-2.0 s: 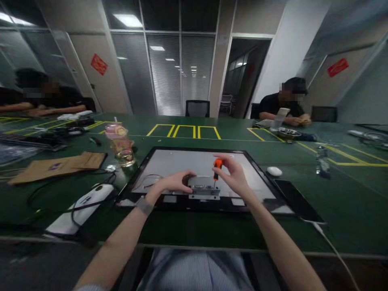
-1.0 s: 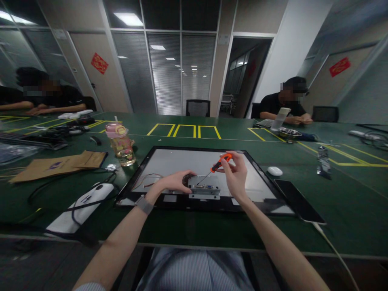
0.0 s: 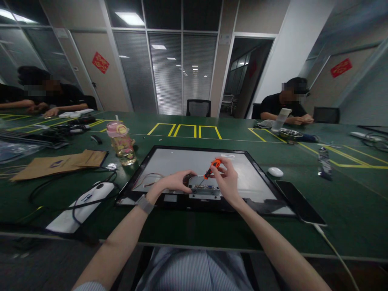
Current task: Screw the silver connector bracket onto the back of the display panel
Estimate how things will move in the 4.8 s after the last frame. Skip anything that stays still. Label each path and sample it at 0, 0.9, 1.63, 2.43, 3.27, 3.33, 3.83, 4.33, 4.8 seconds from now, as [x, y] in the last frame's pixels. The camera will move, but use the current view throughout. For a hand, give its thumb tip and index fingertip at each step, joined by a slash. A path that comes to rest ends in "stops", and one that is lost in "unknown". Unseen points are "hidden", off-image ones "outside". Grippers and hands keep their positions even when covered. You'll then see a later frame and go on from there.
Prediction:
right hand: [212, 167]/[215, 160] [212, 168]/[215, 160] [210, 171]/[206, 167] [213, 170]/[210, 166] [210, 170]/[208, 160] [211, 170]/[208, 158] [209, 172]/[207, 159] [207, 173]/[205, 163] [206, 173]/[206, 160]

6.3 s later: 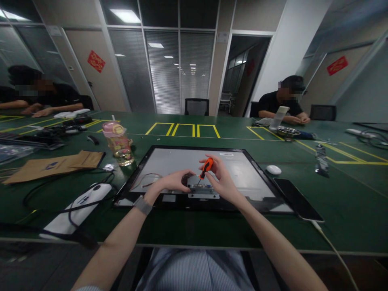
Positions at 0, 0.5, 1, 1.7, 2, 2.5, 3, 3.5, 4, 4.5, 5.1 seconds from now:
orange and black screwdriver: [205, 171] [203, 172] [204, 172] [204, 171] [228, 153] [231, 176] hidden hidden hidden hidden hidden
silver connector bracket: [203, 188] [203, 187] [203, 187] [203, 187] [203, 186] [203, 186] [204, 186] [203, 182] [201, 176] [201, 175] [203, 188]
left hand: [190, 192]/[196, 176] [190, 192]/[196, 176] [191, 192]/[196, 177] [190, 192]/[196, 176] [190, 192]/[197, 175] [190, 192]/[196, 176] [189, 192]/[193, 175] [190, 189]/[193, 172] [191, 181]/[193, 167] [191, 178]/[192, 164] [190, 194]/[195, 177]
right hand: [205, 173]/[205, 156] [203, 176]/[203, 160] [203, 175]/[203, 160] [206, 173]/[207, 157] [234, 154]/[242, 136] [236, 178]/[229, 180] [218, 193]/[210, 176] [218, 189]/[210, 174] [215, 181]/[211, 170] [213, 180]/[209, 166] [220, 195]/[211, 174]

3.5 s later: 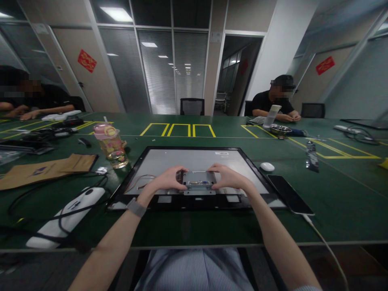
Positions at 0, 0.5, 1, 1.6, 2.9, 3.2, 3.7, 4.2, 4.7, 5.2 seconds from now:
left hand: [186, 189]/[188, 173] [187, 181]/[188, 167] [187, 179]/[188, 164] [186, 194]/[191, 177] [186, 192]/[193, 175] [190, 191]/[196, 175] [190, 191]/[197, 175] [202, 196]/[209, 193] [203, 198]/[210, 194] [204, 195]/[210, 193]
right hand: [214, 188]/[206, 174] [210, 180]/[207, 169] [209, 179]/[205, 166] [215, 194]/[206, 174] [214, 192]/[206, 176] [215, 187]/[205, 173] [227, 170]/[226, 169] [227, 171]/[226, 169] [230, 176]/[230, 176] [232, 186]/[233, 182]

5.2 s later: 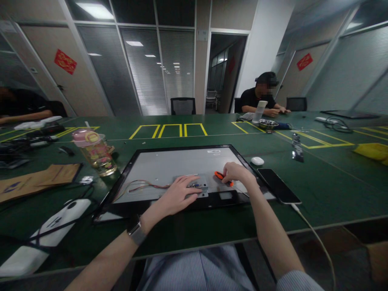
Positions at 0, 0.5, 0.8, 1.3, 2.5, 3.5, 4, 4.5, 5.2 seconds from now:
orange and black screwdriver: [221, 177] [212, 168] [184, 172] [185, 170] [202, 169] [195, 171] [201, 176] [198, 175] [196, 173]
left hand: [197, 196]/[203, 193] [192, 178]/[196, 168] [184, 164]/[187, 154] [188, 163]/[181, 153] [203, 167]/[205, 157] [191, 161]/[198, 156] [200, 169]/[207, 165] [201, 168]/[205, 165] [193, 163]/[201, 157]
right hand: [225, 183]/[225, 179] [208, 167]/[209, 172] [186, 172]/[183, 180] [195, 172]/[192, 174] [197, 171]/[194, 174] stops

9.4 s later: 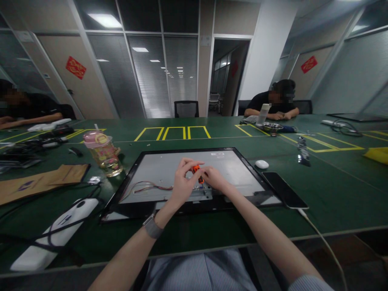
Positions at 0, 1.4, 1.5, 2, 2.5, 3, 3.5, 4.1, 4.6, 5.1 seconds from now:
left hand: [201, 169]/[203, 163] [199, 166]/[202, 161] [198, 165]/[201, 161] [196, 165]/[200, 159] [195, 166]/[200, 157] [193, 164]/[199, 157] [197, 166]/[202, 157] [202, 170]/[202, 160] [200, 168]/[203, 159] [195, 165]/[196, 156]

